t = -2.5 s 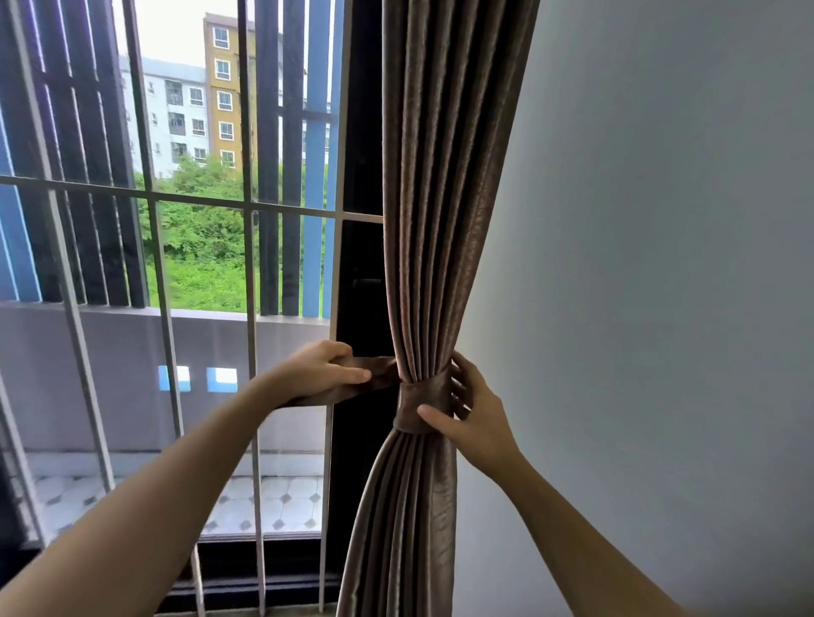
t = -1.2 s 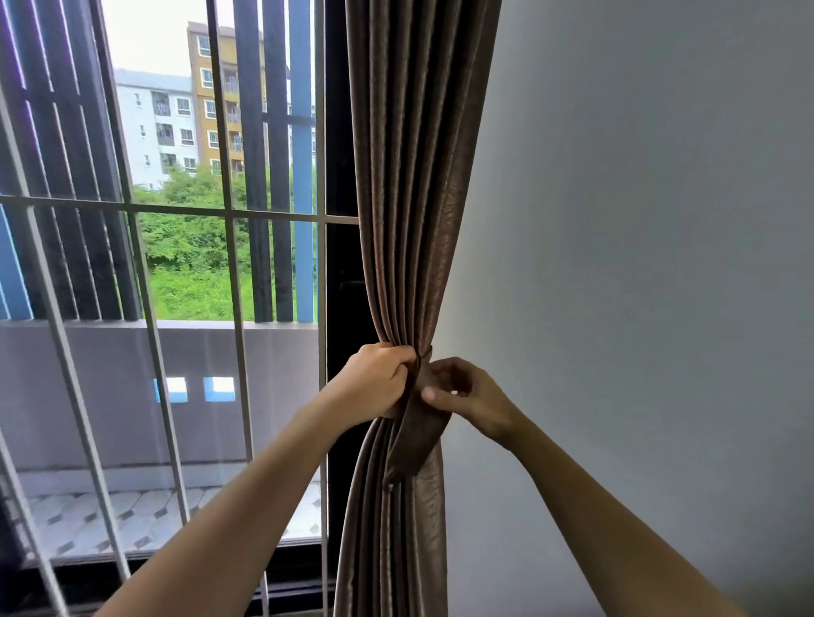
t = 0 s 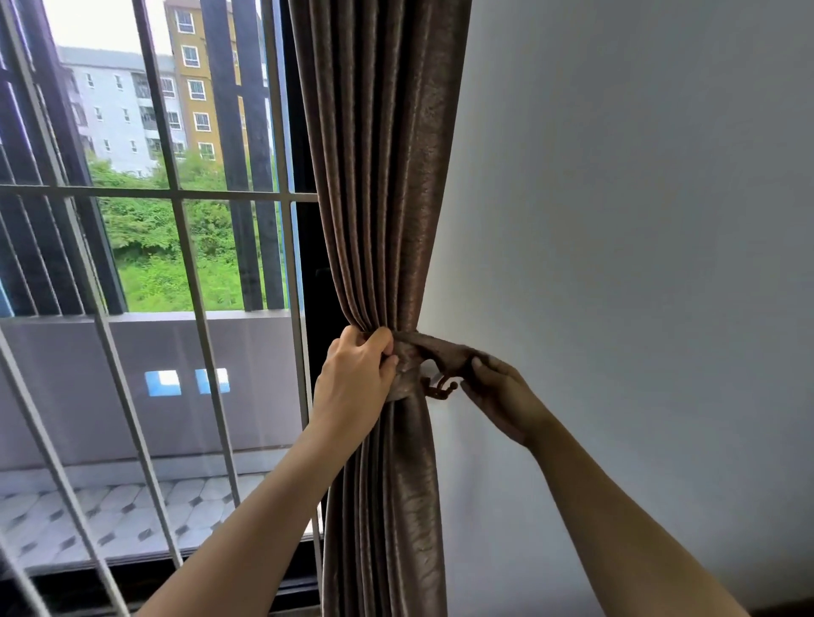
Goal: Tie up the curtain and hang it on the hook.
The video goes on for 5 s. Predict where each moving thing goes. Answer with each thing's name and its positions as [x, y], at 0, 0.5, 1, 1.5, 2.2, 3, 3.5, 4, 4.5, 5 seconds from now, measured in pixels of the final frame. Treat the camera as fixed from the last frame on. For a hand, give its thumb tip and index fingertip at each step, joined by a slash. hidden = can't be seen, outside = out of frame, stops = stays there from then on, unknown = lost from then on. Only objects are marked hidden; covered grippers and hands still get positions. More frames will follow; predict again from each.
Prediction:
brown pleated curtain: [380, 267] [388, 276] [387, 280] [394, 292] stops
brown fabric tieback: [415, 356] [417, 360] [414, 366] [404, 386] [406, 386] [407, 382] [399, 390] [390, 404] [394, 407] [411, 407]
left hand: [393, 353]/[388, 352] [400, 356]/[397, 355] [398, 361]/[394, 360] [382, 388]/[390, 353] [390, 383]/[398, 354] [373, 381]/[376, 379] [371, 420]/[376, 412] [355, 434]/[357, 428] [357, 436]/[357, 427] [386, 380]/[392, 377]
right hand: [472, 365]/[459, 353] [464, 381]/[455, 376] [455, 393]/[452, 378] [454, 395]/[447, 379] [437, 400]/[443, 395] [443, 354]/[437, 345] [414, 366]/[417, 359] [439, 411]/[437, 409] [431, 404]/[430, 414] [432, 364]/[429, 354]

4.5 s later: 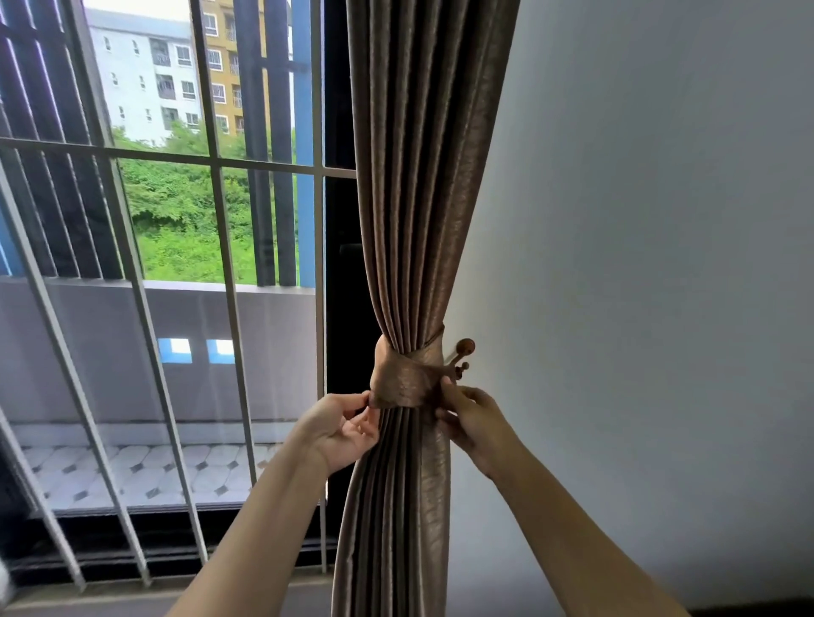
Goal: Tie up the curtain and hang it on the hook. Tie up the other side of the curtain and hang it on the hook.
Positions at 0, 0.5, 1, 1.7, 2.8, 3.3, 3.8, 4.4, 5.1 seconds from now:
brown pleated curtain: [415, 274] [415, 274] [415, 274] [425, 273] [435, 320] hidden hidden hidden hidden
brown fabric tieback: [410, 379] [428, 378] [433, 371] [426, 369] [426, 369] hidden hidden hidden hidden
left hand: [373, 403]/[373, 395] [406, 351]/[411, 349] [430, 339]/[424, 343] [399, 440]/[405, 417] [154, 403]/[158, 387] outside unknown
right hand: [445, 379]/[442, 388] [450, 340]/[447, 330] [446, 330]/[449, 326] [437, 465]/[435, 395] [199, 443]/[212, 407] outside outside unknown

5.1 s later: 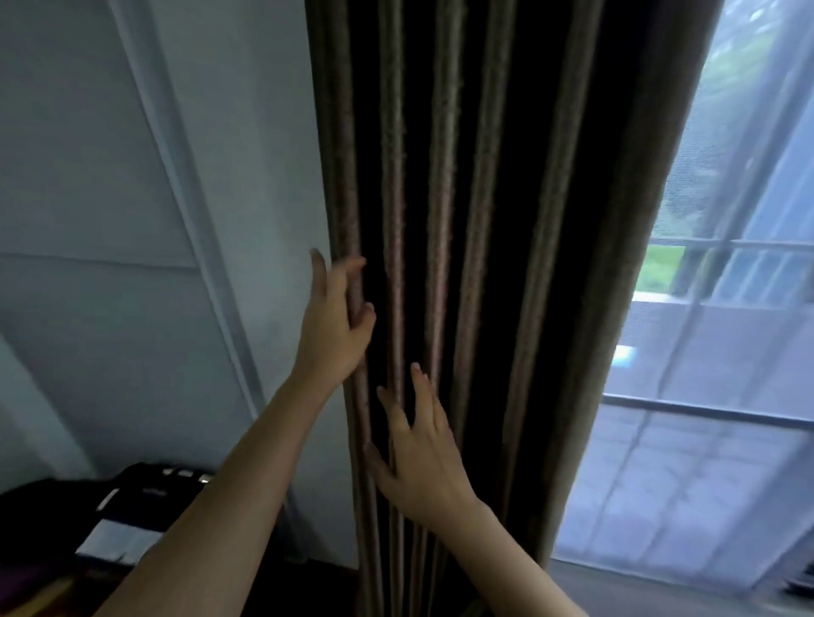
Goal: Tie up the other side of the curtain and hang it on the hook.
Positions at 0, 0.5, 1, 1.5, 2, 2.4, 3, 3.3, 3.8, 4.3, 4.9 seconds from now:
brown pleated curtain: [483, 293] [490, 273] [491, 284] [500, 292] [504, 287] [509, 291] [503, 291] [500, 289] [501, 290] [519, 288] [521, 292]
left hand: [367, 301]/[365, 259] [353, 274]/[368, 259] [353, 345]/[368, 325] [377, 348]/[367, 350] [374, 350]/[366, 354] [391, 354]/[380, 361] [383, 353]/[379, 356] [374, 357]/[359, 284] [395, 360]/[402, 353] [446, 358]/[431, 359] [412, 353]/[397, 361]
right hand: [367, 438]/[380, 379] [356, 339]/[379, 295] [365, 451]/[368, 394] [367, 462]/[370, 412] [409, 390]/[410, 345] [393, 465]/[392, 412] [446, 366]/[451, 324] [444, 379]/[449, 331] [393, 477]/[392, 426] [390, 473]/[396, 427] [492, 364]/[482, 333]

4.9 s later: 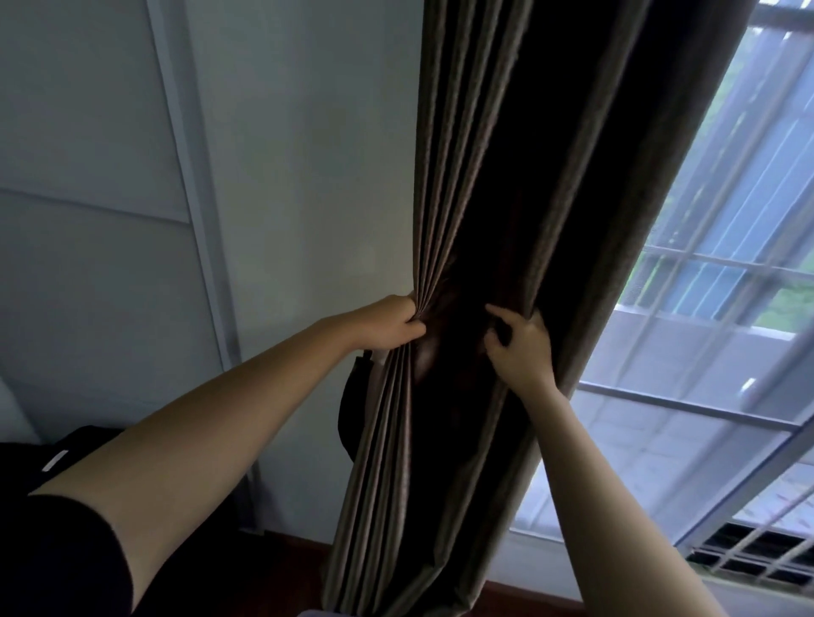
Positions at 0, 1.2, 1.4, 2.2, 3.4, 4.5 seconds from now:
brown pleated curtain: [515, 280] [516, 277] [511, 277] [461, 271] [417, 244] [411, 243]
left hand: [418, 325]/[407, 330] [449, 330]/[432, 340] [430, 329]/[417, 338] [433, 329]/[418, 331] [386, 317]/[406, 307] [416, 322]/[405, 303]
right hand: [488, 341]/[480, 313] [409, 447]/[387, 453] [493, 387]/[513, 361] [426, 399]/[420, 333] [444, 279]/[405, 272] [380, 339]/[370, 324]

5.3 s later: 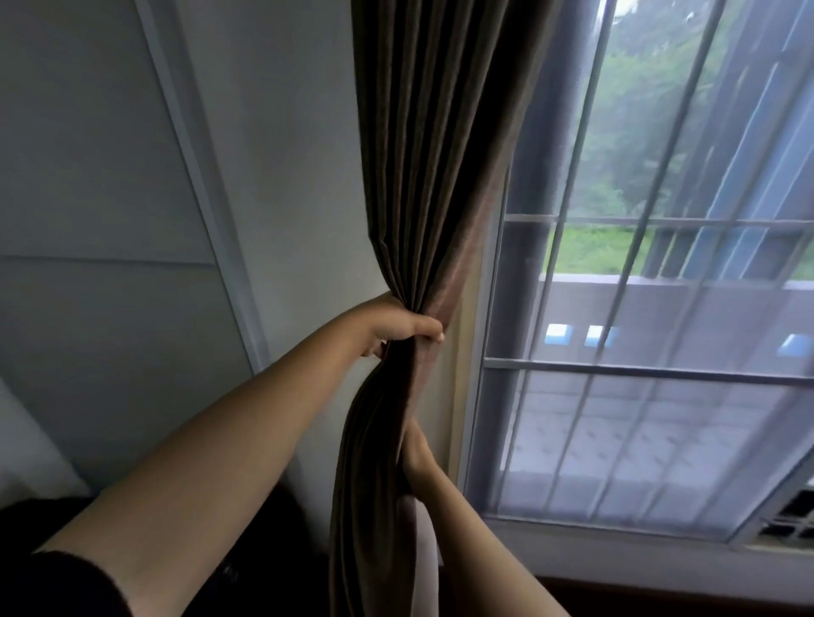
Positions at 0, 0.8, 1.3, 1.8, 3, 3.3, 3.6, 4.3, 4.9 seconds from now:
brown pleated curtain: [424, 261] [310, 262] [357, 266] [427, 271] [496, 261] [503, 263] [492, 262] [498, 266] [485, 272]
brown fabric tieback: hidden [405, 434] [453, 429] [510, 389] [542, 427] [531, 450] [490, 440] [472, 424] [448, 375]
left hand: [443, 336]/[435, 316] [343, 302]/[335, 295] [394, 301]/[374, 285] [455, 315]/[437, 295] [519, 305]/[498, 295] [544, 305]/[504, 292] [512, 305]/[491, 294] [521, 305]/[497, 294] [480, 321]/[493, 301]
right hand: [391, 417]/[379, 419] [397, 396]/[393, 407] [448, 415]/[437, 413] [498, 383]/[485, 355] [507, 383]/[519, 372] [483, 392]/[489, 380] [471, 392]/[483, 386] [459, 366]/[486, 354] [464, 366]/[490, 340]

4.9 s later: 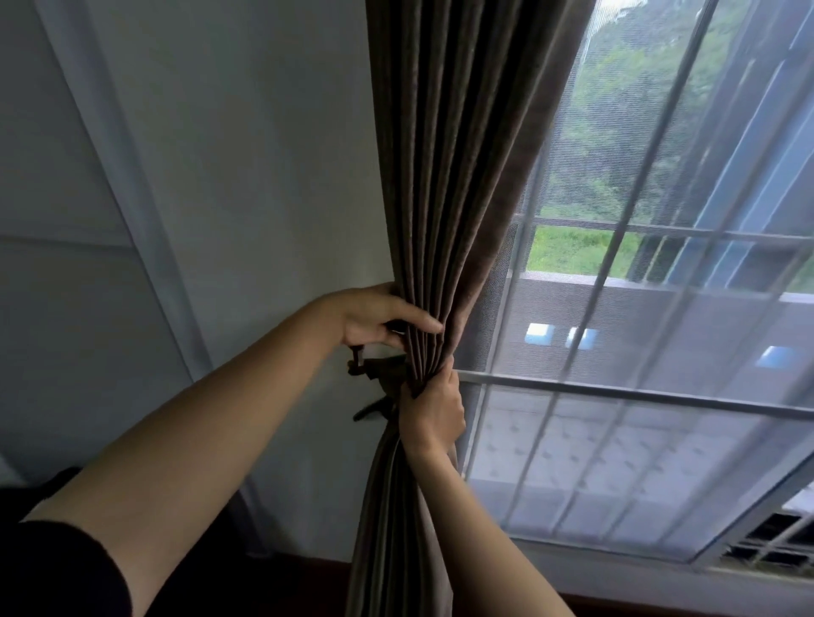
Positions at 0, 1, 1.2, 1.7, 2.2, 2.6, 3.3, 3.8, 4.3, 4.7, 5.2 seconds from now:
brown pleated curtain: [438, 274] [448, 290] [447, 289] [445, 289] [454, 290] [438, 301] [441, 309] [436, 312] [438, 309] [437, 309] [439, 317]
brown fabric tieback: [392, 388] [389, 395] [383, 403] [396, 383] [405, 391] [413, 425] [421, 431] [424, 430] [434, 419] [431, 420] [430, 429]
left hand: [424, 333]/[442, 309] [376, 394]/[371, 386] [378, 403]/[353, 391] [390, 351]/[394, 349] [391, 347]/[413, 334] [399, 356]/[406, 343] [408, 349]/[413, 358] [431, 424]/[438, 379] [445, 416]/[440, 383] [437, 419]/[437, 388] [444, 430]/[442, 393]
right hand: [410, 380]/[443, 350] [423, 357]/[442, 328] [424, 360]/[446, 330] [429, 367]/[451, 332] [429, 367]/[455, 332] [392, 387]/[430, 347] [408, 404]/[429, 362] [431, 416]/[426, 378] [490, 392]/[437, 371] [453, 379]/[439, 359] [450, 386]/[434, 373]

